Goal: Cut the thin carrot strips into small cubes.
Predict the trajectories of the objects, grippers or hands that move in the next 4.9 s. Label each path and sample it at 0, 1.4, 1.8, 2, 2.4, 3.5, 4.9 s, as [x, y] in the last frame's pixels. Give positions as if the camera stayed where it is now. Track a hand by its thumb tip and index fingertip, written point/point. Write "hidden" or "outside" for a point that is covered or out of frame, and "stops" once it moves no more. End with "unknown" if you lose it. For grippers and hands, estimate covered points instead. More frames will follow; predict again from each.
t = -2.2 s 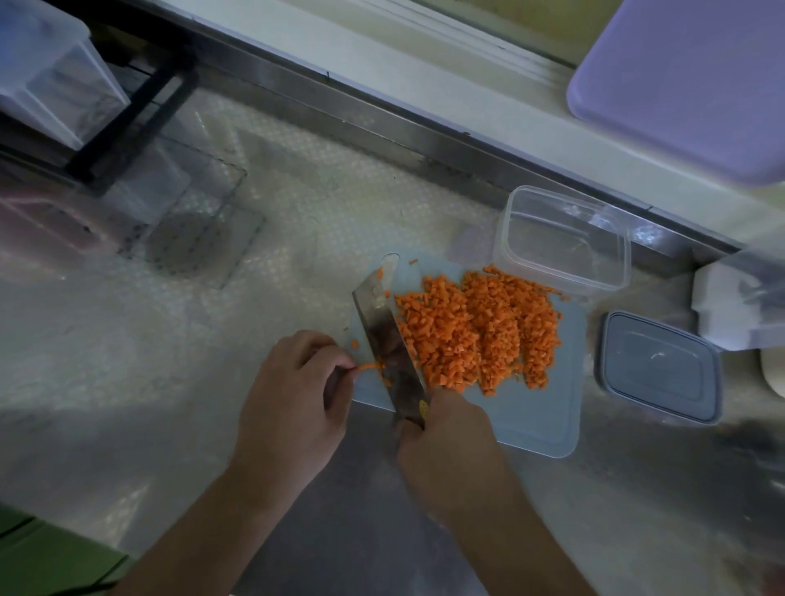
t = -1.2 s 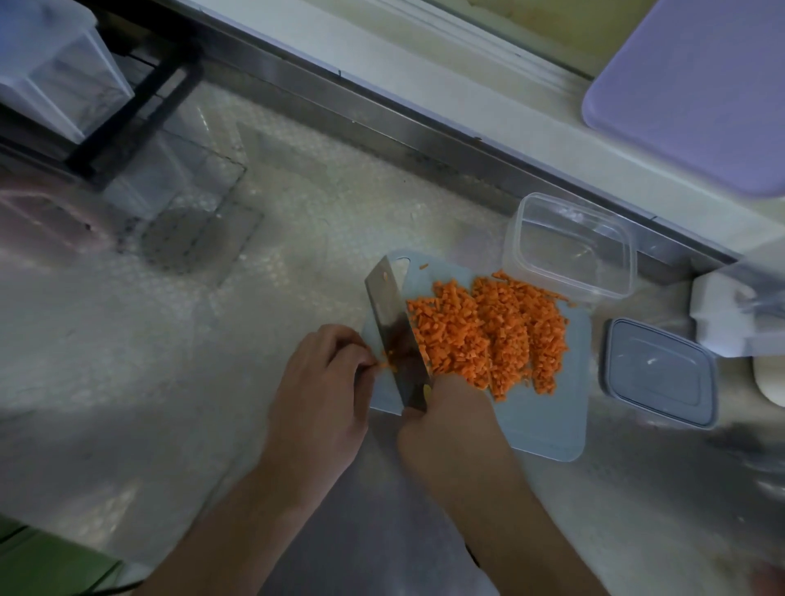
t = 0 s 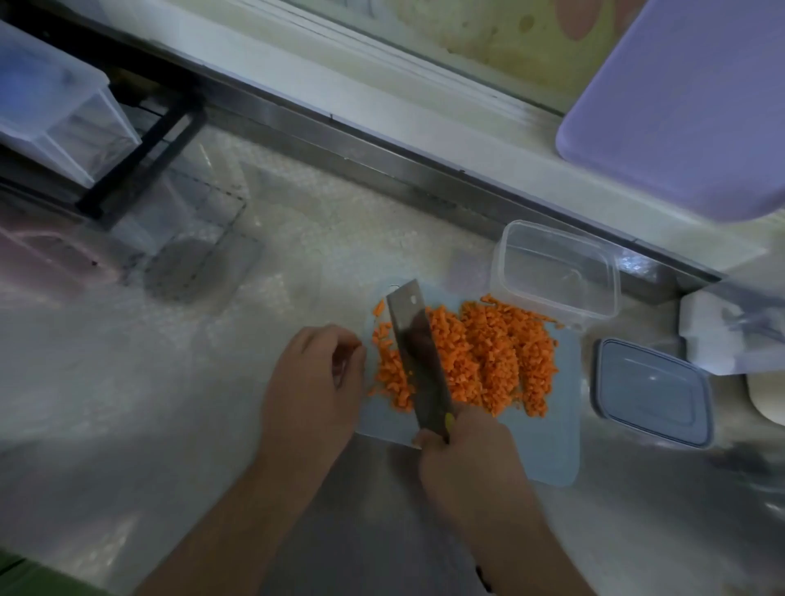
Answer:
cleaver with black handle: [422, 366] [407, 382] [398, 393] [394, 380] [395, 383] [401, 373] [459, 363]
thin carrot strips: [372, 388] [378, 377] [374, 379] [374, 380] [369, 380] [373, 371] hidden
left hand: [357, 351]/[357, 350] [370, 388]/[368, 380] [364, 386]/[363, 385] [362, 382]/[363, 383] [356, 384]/[357, 380] [362, 382]/[357, 382] [365, 375]/[364, 377]
right hand: [423, 426]/[430, 427] [427, 439]/[431, 444] [417, 455]/[433, 456] [414, 440]/[422, 444] [414, 442]/[426, 449] [414, 427]/[423, 426] [446, 424]/[468, 436]

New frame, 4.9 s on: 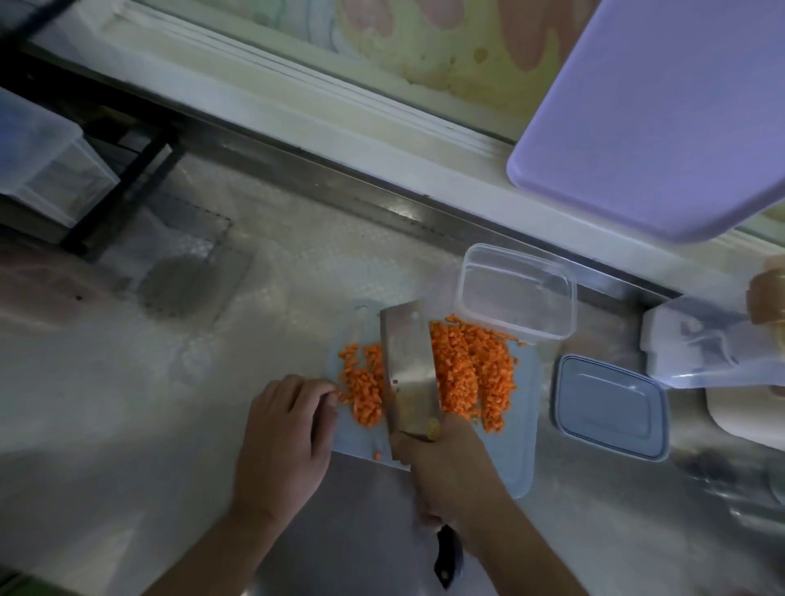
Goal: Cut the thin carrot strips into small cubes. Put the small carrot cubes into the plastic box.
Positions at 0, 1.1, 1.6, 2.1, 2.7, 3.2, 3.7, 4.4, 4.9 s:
cleaver with black handle: [413, 387] [468, 386] [522, 418] [559, 437] [562, 469] [511, 456] [477, 453] [486, 477] [571, 403]
light blue cutting board: [429, 398] [427, 398] [413, 419] [405, 440] [396, 435] stops
pile of diced carrot: [451, 374] [451, 374] [451, 374] [451, 374] [451, 374] [461, 422] [454, 409] [459, 415] [547, 320]
left hand: [328, 398]/[329, 399] [403, 341]/[413, 326] [408, 354]/[414, 342] [428, 346]/[430, 344] [484, 426]/[489, 372] [492, 423]/[476, 353] [486, 409]/[471, 359] [486, 430]/[482, 391] [588, 335]/[591, 300]
right hand: [400, 445]/[417, 457] [463, 431]/[473, 450] [524, 462]/[536, 486] [551, 489]/[556, 512] [565, 489]/[562, 512] [510, 468]/[505, 496] [467, 469]/[459, 466] [468, 487]/[464, 500] [560, 386]/[551, 416]

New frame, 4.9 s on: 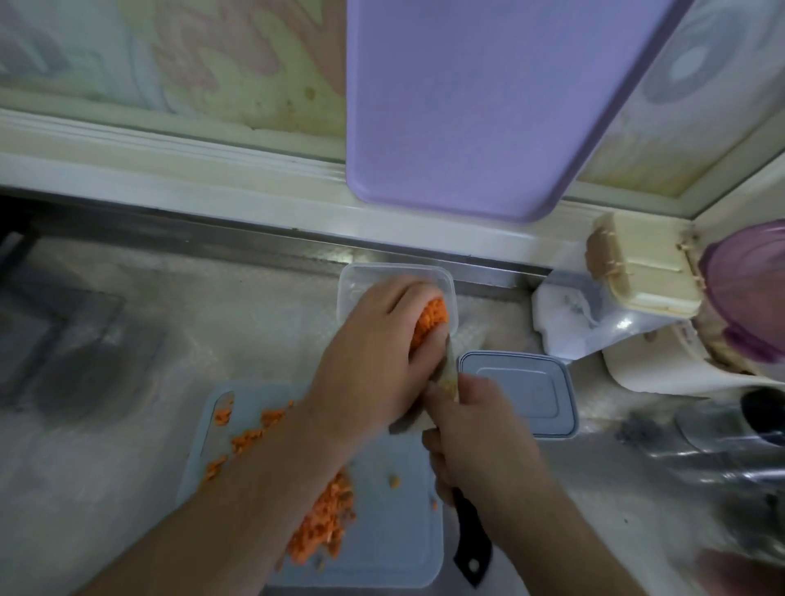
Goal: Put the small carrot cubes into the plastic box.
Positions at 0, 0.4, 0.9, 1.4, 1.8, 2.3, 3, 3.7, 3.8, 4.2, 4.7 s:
cleaver with black handle: [439, 399] [440, 341] [432, 354] [441, 348] [439, 350] [440, 338] [434, 350] [438, 481] [436, 494] [365, 510] [341, 514]
pile of diced carrot: [426, 322] [418, 302] [413, 324] [415, 336] [413, 343] [404, 326] [386, 312] stops
left hand: [441, 327]/[440, 292] [440, 281]/[442, 263] [423, 298]/[419, 297] [410, 290]/[416, 284] [398, 299]/[403, 309] [438, 316]/[444, 309] [390, 285]/[406, 274] [299, 408]/[308, 376] [286, 435]/[289, 387] [322, 472]/[296, 402] [329, 453]/[328, 407]
right hand: [427, 385]/[420, 418] [433, 334]/[436, 342] [435, 351]/[443, 358] [452, 361]/[450, 375] [448, 359]/[451, 370] [457, 346]/[457, 347] [461, 364]/[462, 367] [453, 512]/[445, 545] [448, 530]/[437, 561] [366, 540]/[350, 569] [321, 539]/[304, 521]

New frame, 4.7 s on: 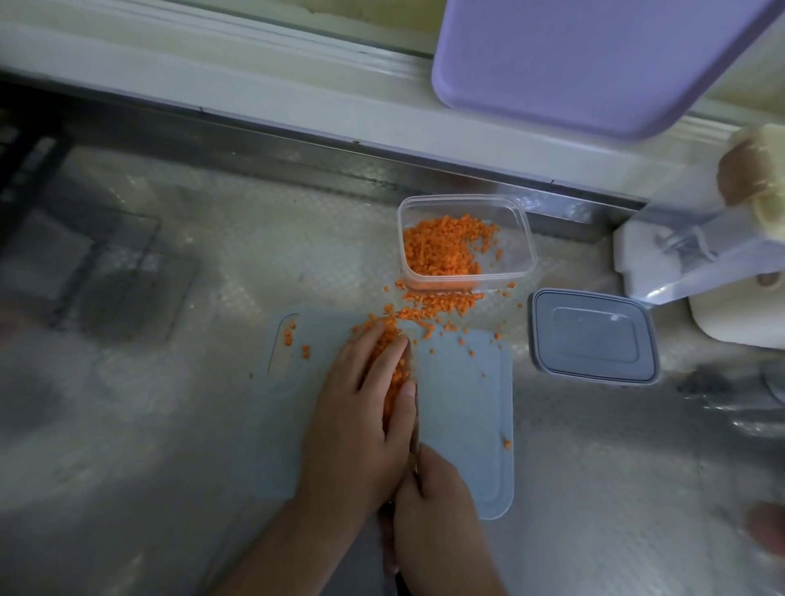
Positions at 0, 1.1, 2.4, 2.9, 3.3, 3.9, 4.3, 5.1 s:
cleaver with black handle: [415, 442] [513, 273] [524, 276] [548, 294] [523, 403] [489, 401] [504, 396] [506, 394]
pile of diced carrot: [445, 247] [486, 239] [486, 225] stops
left hand: [405, 381]/[400, 337] [496, 216]/[500, 221] [474, 227]/[481, 225] [457, 213]/[465, 205] [357, 301]/[363, 283] [471, 237]/[448, 250] [445, 249]/[445, 246] [456, 230]/[454, 238]
right hand: [397, 465]/[375, 447] [519, 286]/[523, 291] [536, 284]/[527, 296] [564, 308]/[563, 351] [522, 433]/[512, 447] [490, 430]/[481, 445] [506, 422]/[496, 435] [509, 419]/[497, 417]

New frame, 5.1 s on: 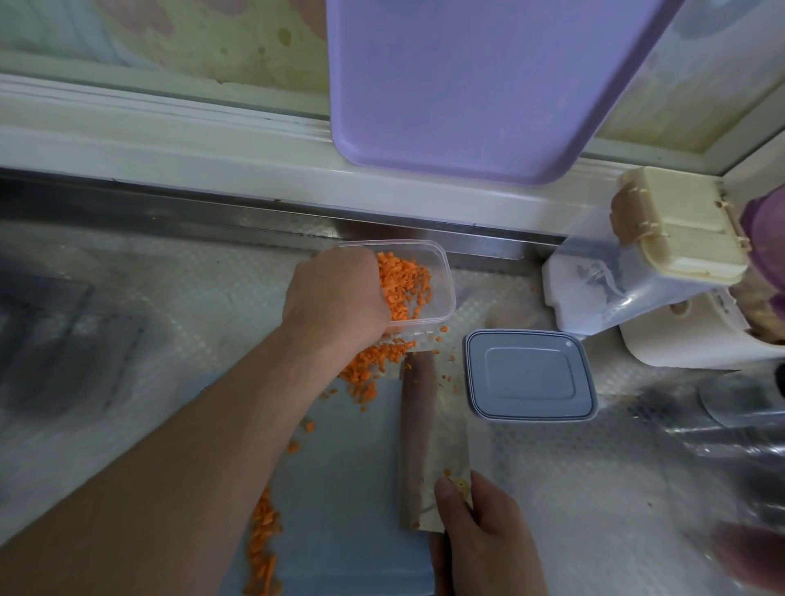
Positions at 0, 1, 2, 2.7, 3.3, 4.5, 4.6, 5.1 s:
cleaver with black handle: [435, 452] [444, 444] [443, 450] [451, 436] [372, 435] [437, 348] [449, 368] [419, 469]
left hand: [376, 283]/[375, 290] [385, 284]/[395, 271] [392, 265]/[408, 264] [278, 385]/[288, 365] [349, 371]/[340, 333] [381, 267]/[386, 267] [364, 270]/[372, 259] [317, 512]/[278, 431]
right hand: [440, 480]/[425, 479] [447, 479]/[434, 499] [445, 484]/[435, 500] [459, 461]/[453, 500] [369, 454]/[358, 485] [450, 363]/[441, 395] [461, 395]/[459, 431] [428, 500]/[420, 518]

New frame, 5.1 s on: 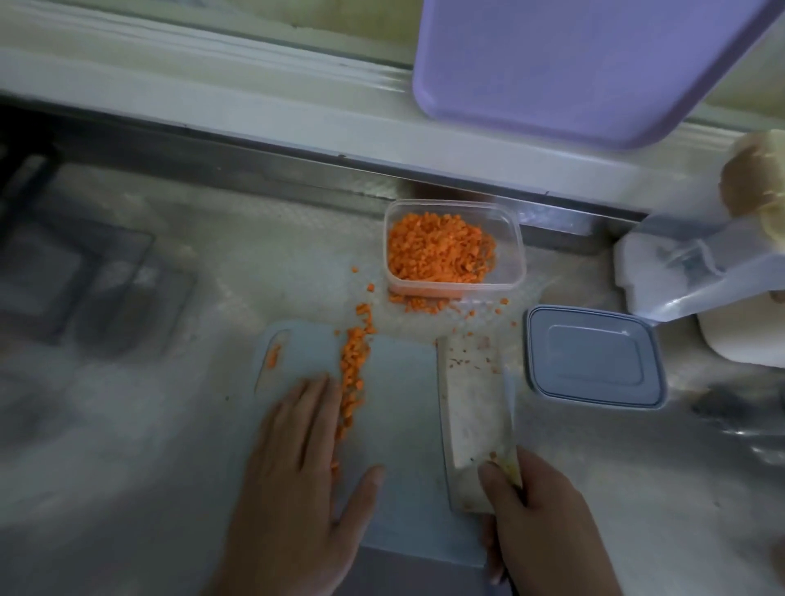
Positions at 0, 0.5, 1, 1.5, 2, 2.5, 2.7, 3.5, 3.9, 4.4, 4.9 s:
cleaver with black handle: [477, 436] [455, 440] [454, 442] [431, 452] [397, 448] [385, 436] [458, 361] [509, 305] [521, 303] [526, 317] [522, 381]
left hand: [374, 466]/[336, 385] [381, 337]/[383, 299] [348, 399]/[369, 374] [375, 440]/[355, 372] [372, 414]/[362, 358] [364, 386]/[375, 328] [434, 289]/[451, 231] [453, 208]/[462, 209] [446, 232]/[450, 228] [431, 254]/[434, 262] [401, 307]/[407, 298]
right hand: [486, 467]/[477, 484] [471, 471]/[465, 495] [471, 468]/[475, 505] [445, 478]/[449, 510] [385, 485]/[402, 468] [352, 492]/[359, 461] [433, 400]/[419, 432] [520, 318]/[508, 345] [533, 315]/[526, 346] [538, 330]/[525, 363] [538, 402]/[539, 448]

